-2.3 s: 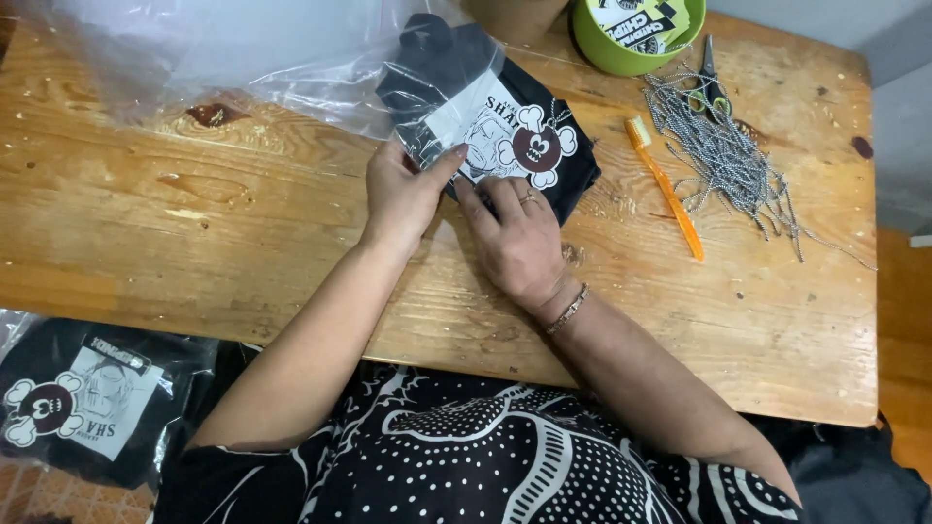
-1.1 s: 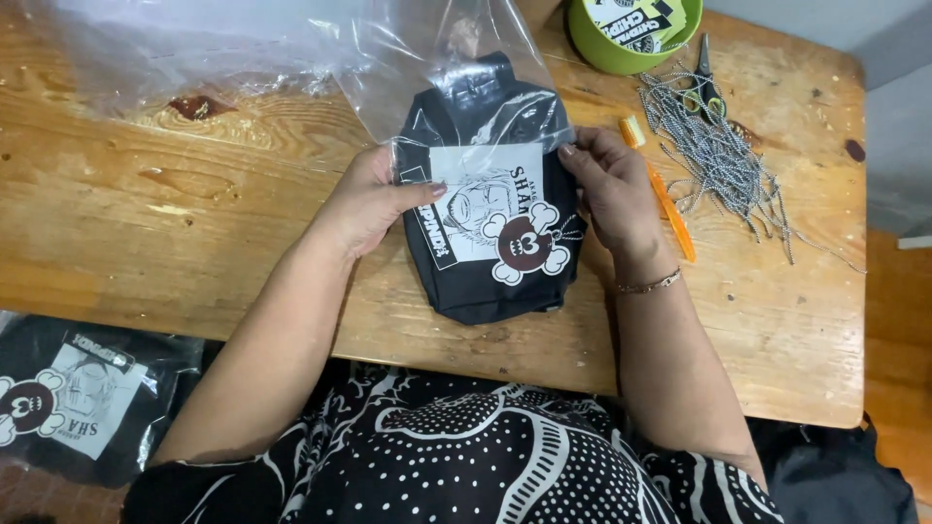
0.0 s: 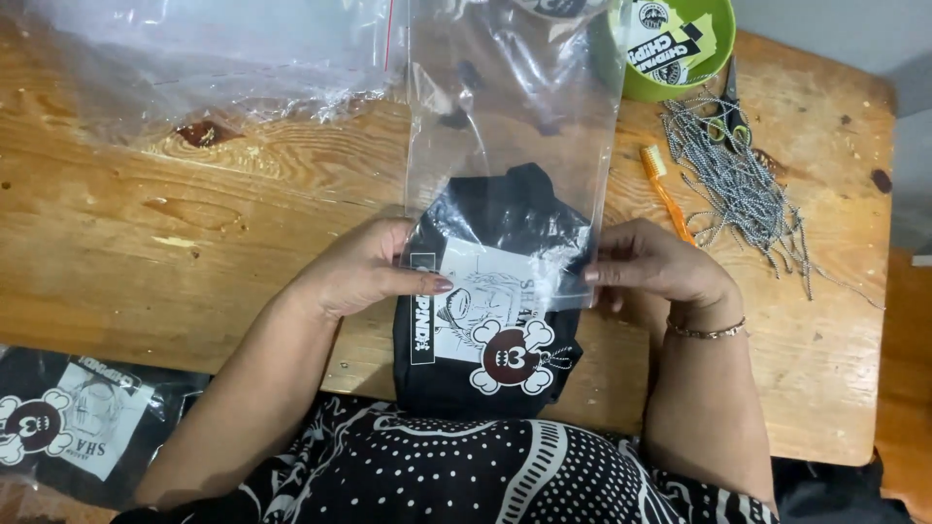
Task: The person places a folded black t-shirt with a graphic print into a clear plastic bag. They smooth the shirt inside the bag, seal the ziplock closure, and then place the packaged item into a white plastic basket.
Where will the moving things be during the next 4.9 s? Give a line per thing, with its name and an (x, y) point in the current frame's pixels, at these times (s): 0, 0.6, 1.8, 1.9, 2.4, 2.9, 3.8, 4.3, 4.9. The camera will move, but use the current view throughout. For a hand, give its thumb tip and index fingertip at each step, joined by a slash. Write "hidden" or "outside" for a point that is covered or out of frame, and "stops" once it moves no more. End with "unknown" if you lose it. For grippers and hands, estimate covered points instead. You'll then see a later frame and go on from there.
folded black t-shirt with graphic print and skull tag: (492, 295) (499, 293) (504, 299) (503, 302) (497, 298) (512, 230) (504, 223) (505, 215) (501, 209)
clear plastic ziplock bag: (510, 150) (538, 156) (541, 161) (538, 166) (520, 181) (510, 129) (503, 123) stops
left hand: (452, 291)/(467, 262) (445, 323)/(482, 234) (444, 272)/(459, 277) (460, 290)/(459, 311) (435, 350)/(458, 317) (455, 261)/(445, 231) (443, 238)/(442, 248) (449, 237)/(445, 261) (455, 267)/(459, 251)
right hand: (578, 282)/(574, 286) (589, 292)/(582, 295) (595, 304)/(586, 303) (592, 316)/(588, 314) (586, 315)/(584, 318) (593, 209)/(617, 188) (504, 360)/(506, 238) (500, 353)/(497, 221) (483, 345)/(485, 241)

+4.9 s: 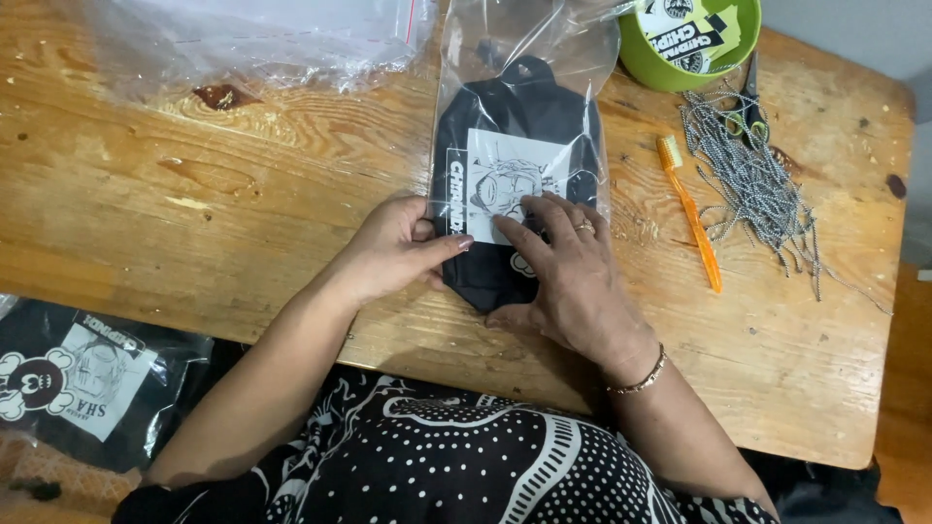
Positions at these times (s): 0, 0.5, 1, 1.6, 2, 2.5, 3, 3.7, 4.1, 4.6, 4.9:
folded black t-shirt with graphic print and skull tag: (517, 188) (512, 189) (516, 183) (515, 152) (511, 146) (510, 148) (509, 154) (512, 158) (513, 156) (512, 142) (509, 146)
clear plastic ziplock bag: (524, 99) (517, 99) (524, 103) (524, 105) (518, 110) (516, 113) (511, 124) (512, 131) stops
left hand: (468, 244)/(471, 229) (465, 297)/(443, 174) (471, 311)/(452, 191) (461, 271)/(455, 208) (461, 264)/(453, 221) (479, 284)/(445, 188) (471, 274)/(451, 241) (474, 270)/(468, 261) (476, 269)/(466, 258) (472, 275)/(469, 275) (473, 285)/(467, 284)
right hand: (490, 324)/(499, 219) (578, 323)/(612, 187) (577, 298)/(586, 202) (571, 265)/(585, 218) (570, 259)/(583, 230) (551, 271)/(582, 212) (568, 253)/(585, 234) (535, 273)/(567, 239) (508, 276)/(537, 246) (497, 264)/(524, 261) (506, 275)/(540, 254)

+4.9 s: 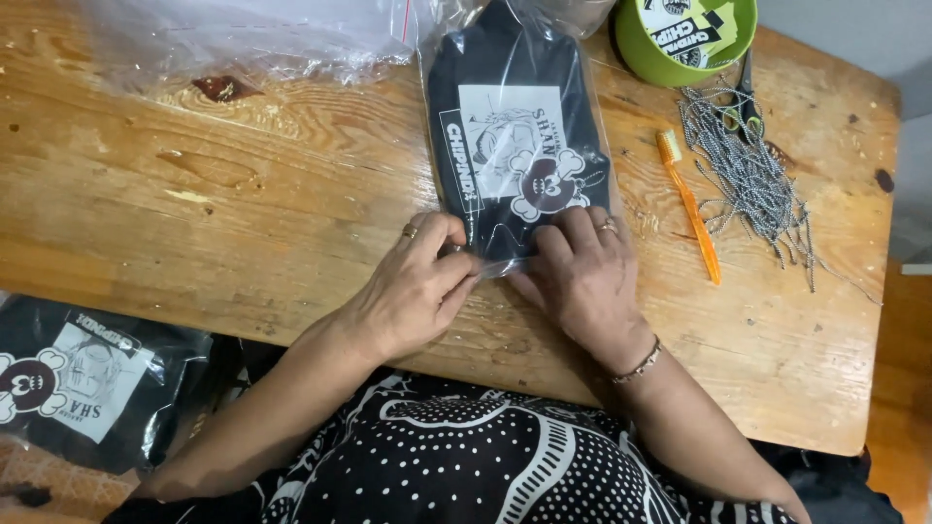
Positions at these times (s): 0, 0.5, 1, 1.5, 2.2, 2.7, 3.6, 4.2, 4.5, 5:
folded black t-shirt with graphic print and skull tag: (514, 137) (509, 137) (492, 128) (481, 133) (484, 132) (479, 129) (479, 129) (479, 132) (479, 136) (470, 124)
clear plastic ziplock bag: (515, 128) (509, 133) (494, 138) (489, 146) (492, 144) (492, 141) (492, 140) (490, 144) stops
left hand: (478, 277)/(472, 276) (472, 286)/(465, 287) (486, 305)/(480, 301) (513, 269)/(497, 220) (564, 273)/(565, 182) (557, 283)/(568, 213) (551, 234)/(552, 231) (565, 261)/(570, 210) (571, 285)/(582, 207) (569, 301)/(580, 215)
right hand: (511, 267)/(545, 245) (529, 261)/(551, 246) (543, 234)/(565, 246) (577, 260)/(592, 243) (574, 260)/(571, 257) (551, 276)/(544, 242) (572, 266)/(579, 255) (528, 274)/(532, 252) (547, 285)/(543, 251) (522, 288)/(520, 261)

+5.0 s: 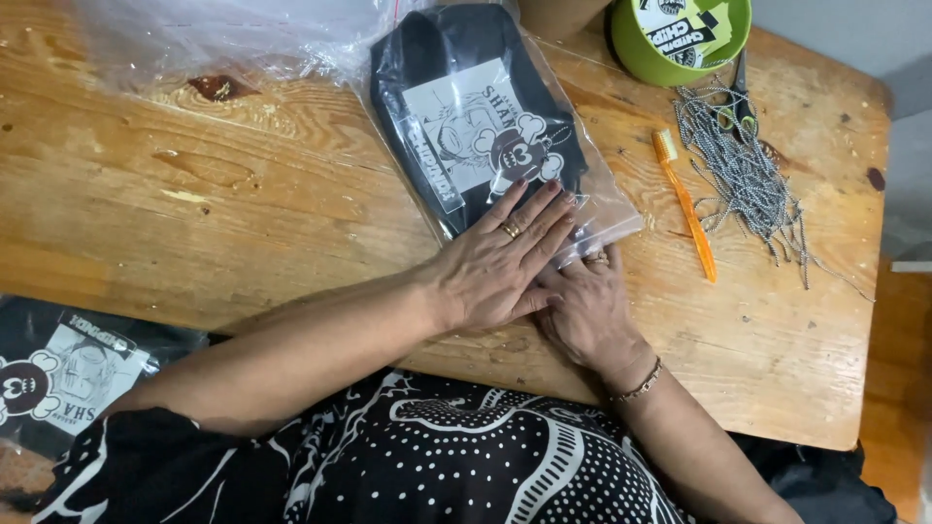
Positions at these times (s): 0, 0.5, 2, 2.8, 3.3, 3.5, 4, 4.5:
folded black t-shirt with graphic print and skull tag: (467, 124) (466, 117) (487, 142) (470, 130) stops
clear plastic ziplock bag: (482, 144) (481, 140) (499, 161) (486, 149) stops
left hand: (567, 300)/(577, 214) (570, 311)/(585, 218) (582, 337)/(599, 258) (581, 337)/(596, 253) (575, 346)/(603, 261) (580, 337)/(608, 251) (544, 237)/(560, 194) (549, 244)/(565, 204)
right hand: (520, 287)/(517, 260) (514, 281)/(522, 213) (538, 297)/(544, 237) (531, 264)/(550, 196) (521, 256)/(530, 196) (509, 249)/(515, 191) (520, 270)/(524, 217) (524, 281)/(531, 212)

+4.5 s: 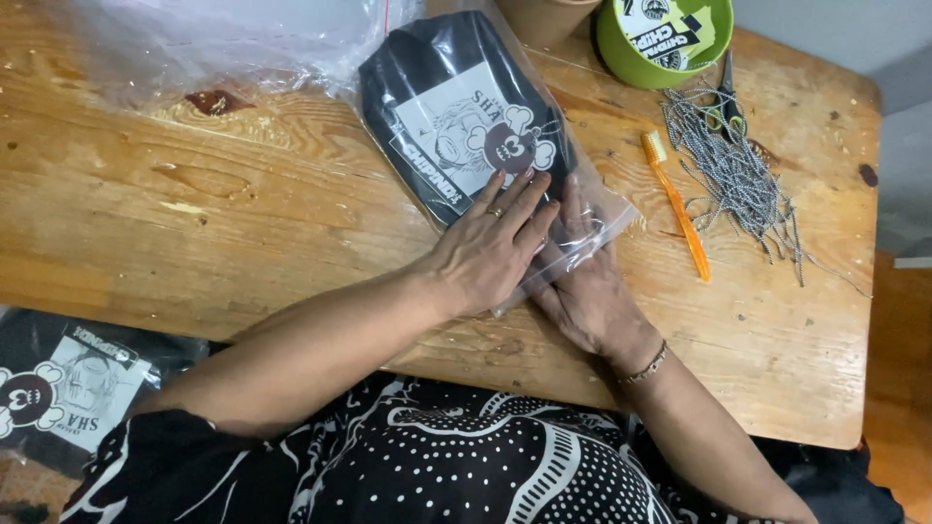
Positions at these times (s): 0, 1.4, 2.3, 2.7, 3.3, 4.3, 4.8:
folded black t-shirt with graphic print and skull tag: (462, 130) (472, 177) stops
clear plastic ziplock bag: (476, 148) (491, 184) stops
left hand: (541, 245)/(557, 206) (539, 196)/(542, 135) (539, 215)/(529, 115) (572, 202)/(557, 102) (578, 219)/(589, 129) (572, 219)/(602, 140) (540, 226)/(560, 108)
right hand: (517, 282)/(522, 214) (607, 222)/(633, 239) (620, 171)/(595, 197) (610, 181)/(604, 176) (617, 168)/(613, 169) (566, 181)/(593, 128) (548, 186)/(583, 127)

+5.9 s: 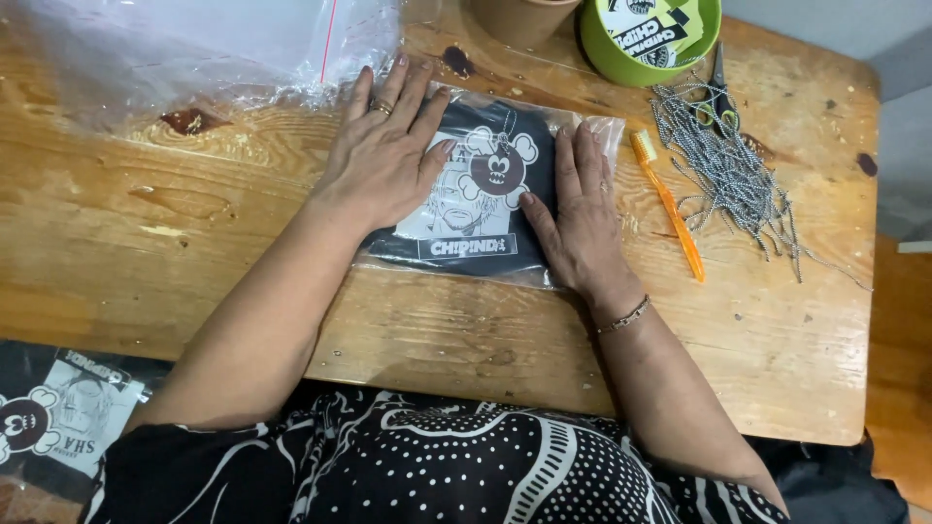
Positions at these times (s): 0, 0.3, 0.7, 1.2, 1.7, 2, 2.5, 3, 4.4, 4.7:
folded black t-shirt with graphic print and skull tag: (443, 182) (441, 180) (446, 182) (446, 182) (446, 182) (446, 186) (451, 184) (451, 185) (417, 180) (416, 180)
clear plastic ziplock bag: (466, 188) (465, 186) (468, 185) (468, 185) (468, 185) (468, 189) (471, 188) (468, 188) (444, 186) (445, 186)
left hand: (456, 143)/(447, 88) (446, 131)/(444, 83) (460, 148)/(445, 84) (460, 150)/(446, 86) (465, 149)/(446, 86) (511, 164)/(508, 98) (563, 218)/(568, 159) (557, 222)/(567, 161) (566, 228)/(573, 177) (568, 228)/(572, 174)
right hand: (524, 194)/(563, 129) (522, 195)/(563, 130) (528, 194)/(574, 125) (515, 203)/(561, 135) (524, 201)/(567, 139) (552, 178)/(570, 134) (578, 161)/(581, 130) (554, 171)/(577, 113) (595, 170)/(590, 170) (594, 166)/(586, 171)

